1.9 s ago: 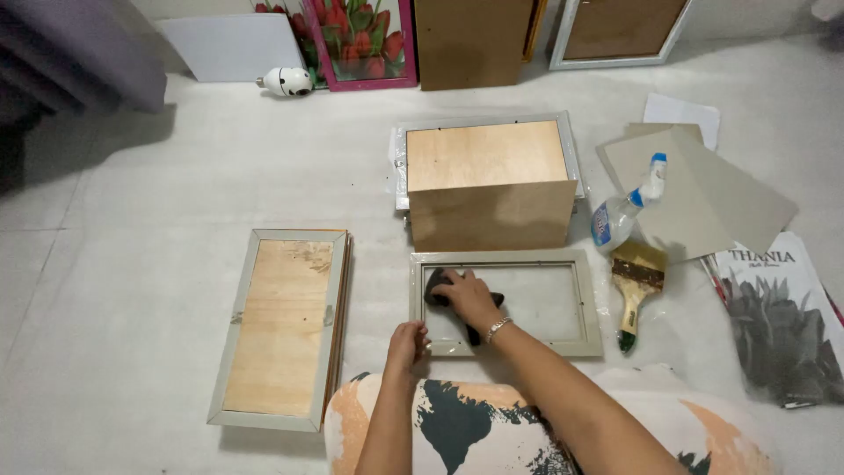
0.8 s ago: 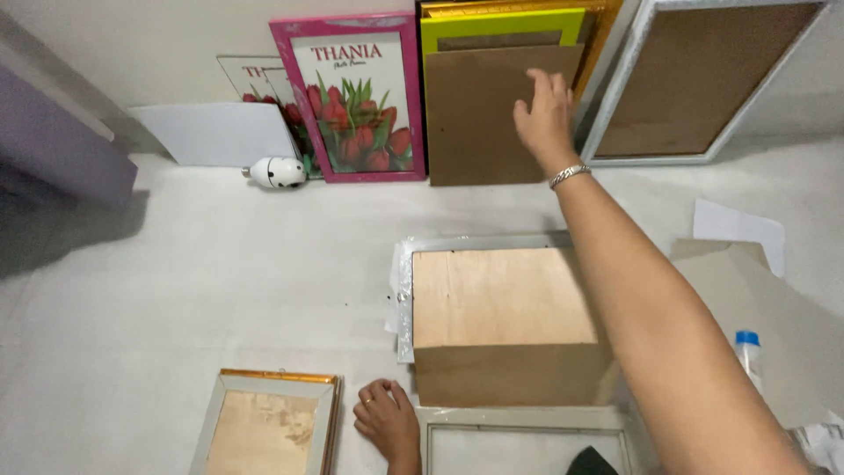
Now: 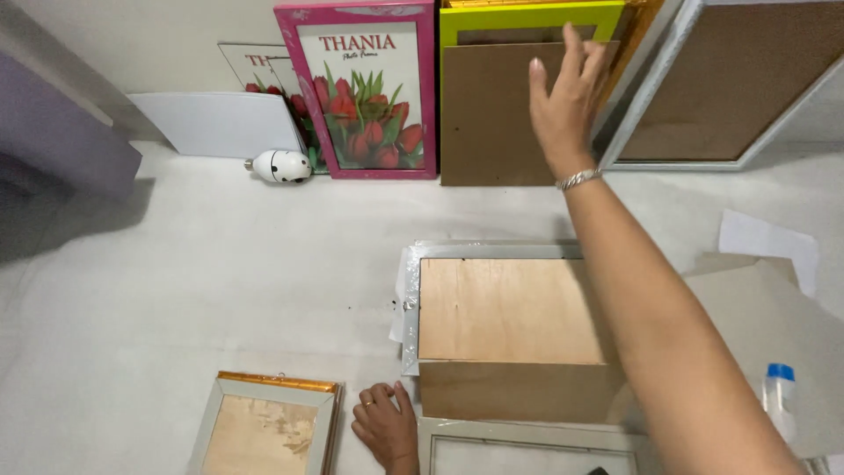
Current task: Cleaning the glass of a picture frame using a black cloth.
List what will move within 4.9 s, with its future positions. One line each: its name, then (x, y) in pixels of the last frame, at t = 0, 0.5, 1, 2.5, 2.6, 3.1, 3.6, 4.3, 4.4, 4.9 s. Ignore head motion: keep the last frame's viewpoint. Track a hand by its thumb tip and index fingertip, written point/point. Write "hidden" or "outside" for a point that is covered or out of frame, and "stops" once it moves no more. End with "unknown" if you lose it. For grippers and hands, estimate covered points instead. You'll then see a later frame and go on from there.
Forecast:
black cloth: (599, 471) (599, 471) (492, 364) (471, 368) (500, 369) (592, 360) (443, 351) (510, 335) (472, 337) (466, 326)
left hand: (398, 386)/(391, 396) (391, 360)/(388, 334) (411, 344)/(403, 322) (408, 318)/(376, 318) stops
right hand: (538, 62)/(567, 24) (522, 315)/(521, 311) (472, 339)/(466, 325) (455, 342)/(450, 348) (482, 339)/(480, 346) (574, 338)/(568, 345) (427, 329)/(422, 330) (507, 320)/(496, 311) (467, 320)/(457, 315) (467, 308)/(451, 300)

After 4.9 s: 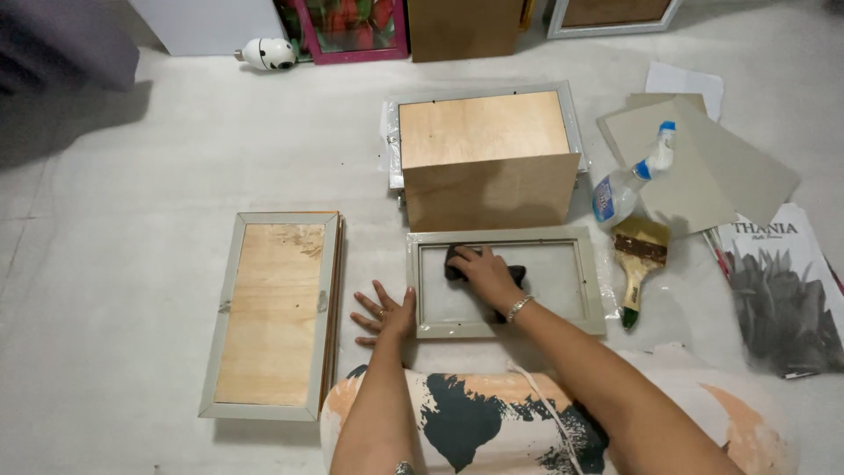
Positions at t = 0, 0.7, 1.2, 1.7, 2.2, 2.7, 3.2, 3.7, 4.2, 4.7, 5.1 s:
black cloth: (475, 269) (505, 272) (487, 272) (445, 269) (542, 267) (520, 280) (452, 280) (596, 287) (459, 273) (466, 293) (592, 288)
right hand: (468, 273)/(452, 264) (497, 279)/(482, 267) (478, 289)/(463, 271) (437, 273)/(422, 261) (539, 273)/(523, 259) (509, 286)/(501, 267) (443, 281)/(431, 286) (588, 278)/(573, 277) (450, 271)/(446, 259) (460, 300)/(448, 295) (591, 281)/(576, 284)

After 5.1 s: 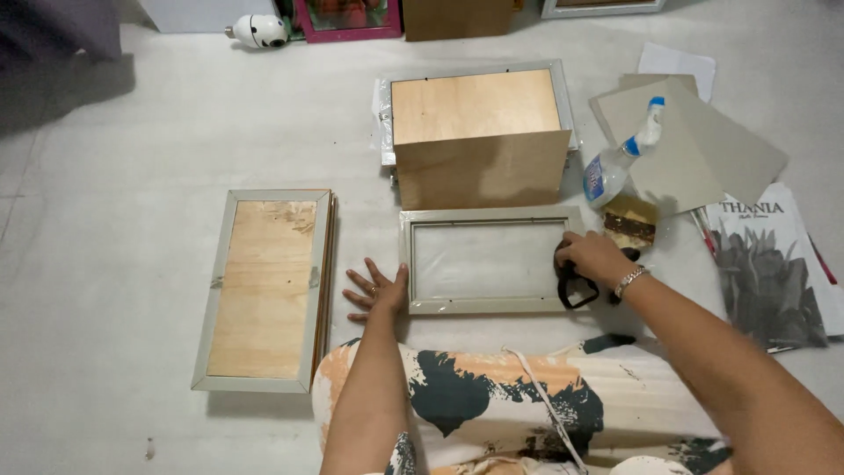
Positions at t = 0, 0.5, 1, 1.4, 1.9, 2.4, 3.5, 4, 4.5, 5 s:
black cloth: (580, 267) (461, 263) (534, 278) (557, 278) (440, 281) (483, 277) (550, 273) (568, 276) (450, 282) (447, 249)
right hand: (579, 260)/(565, 263) (449, 273)/(442, 262) (526, 282)/(518, 279) (553, 281)/(541, 278) (427, 287)/(418, 281) (475, 284)/(467, 291) (544, 272)/(534, 279) (560, 276)/(553, 285) (445, 291)/(434, 288) (438, 253)/(427, 248)

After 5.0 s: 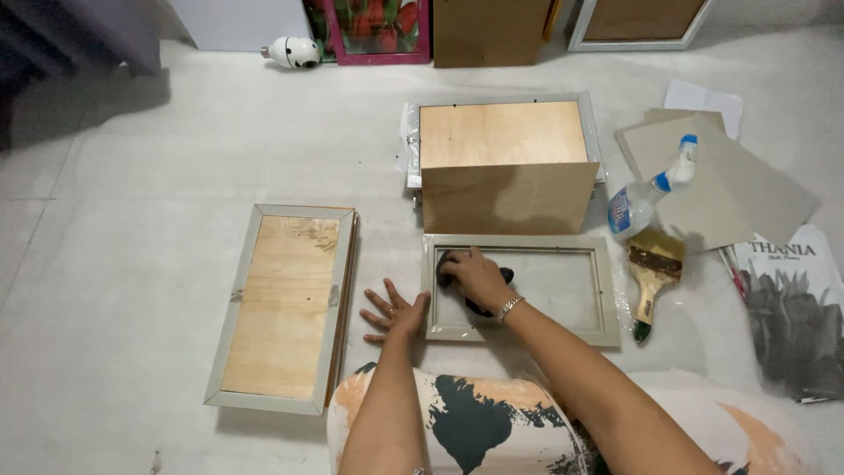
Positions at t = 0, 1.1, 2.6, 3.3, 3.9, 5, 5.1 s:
black cloth: (467, 276) (477, 319) (543, 328) (567, 312) (574, 270) (583, 300) (582, 300)
right hand: (457, 280)/(447, 273) (472, 327)/(462, 321) (526, 323)/(514, 308) (557, 296)/(543, 287) (562, 260)/(560, 249) (573, 293)/(575, 282) (570, 293)/(574, 283)

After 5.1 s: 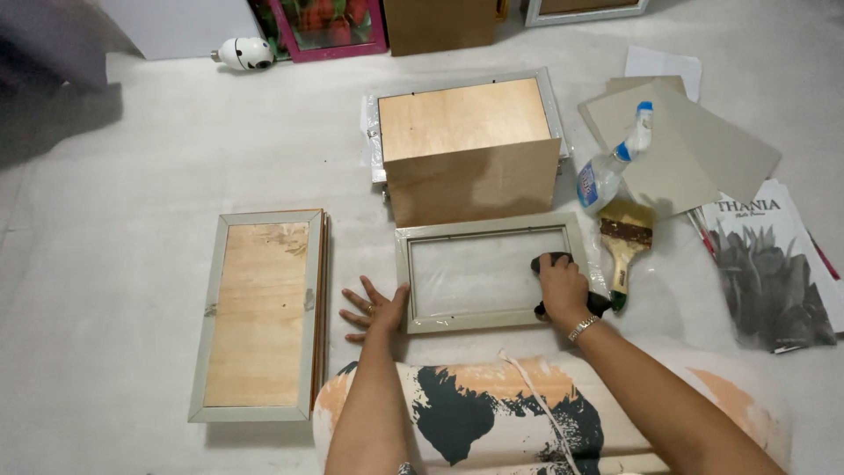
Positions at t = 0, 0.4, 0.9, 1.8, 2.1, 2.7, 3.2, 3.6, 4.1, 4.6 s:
black cloth: (559, 280) (553, 251) (573, 319) (535, 299) (534, 275) (497, 297) (484, 278) (478, 274) (460, 310) (452, 273)
right hand: (547, 273)/(550, 263) (548, 239)/(549, 230) (567, 306)/(559, 291) (528, 294)/(511, 284) (524, 274)/(508, 261) (495, 309)/(477, 297) (480, 281)/(466, 264) (473, 279)/(458, 268) (454, 320)/(440, 309) (444, 275)/(432, 264)

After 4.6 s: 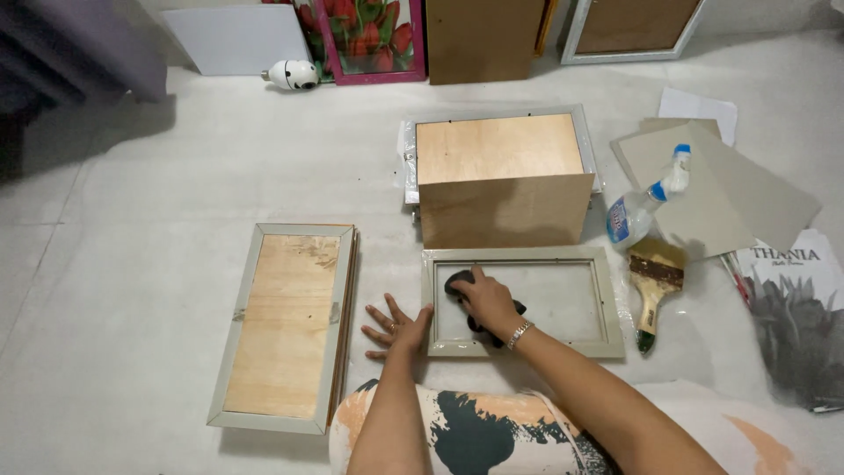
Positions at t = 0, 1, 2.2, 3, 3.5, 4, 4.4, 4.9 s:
black cloth: (475, 298) (469, 333) (463, 303) (457, 276) (467, 331) (469, 274) (485, 338) (500, 279)
right hand: (467, 300)/(455, 287) (457, 344)/(447, 337) (452, 300)/(438, 293) (443, 275)/(438, 264) (458, 340)/(441, 335) (454, 275)/(448, 264) (476, 339)/(466, 332) (489, 278)/(481, 268)

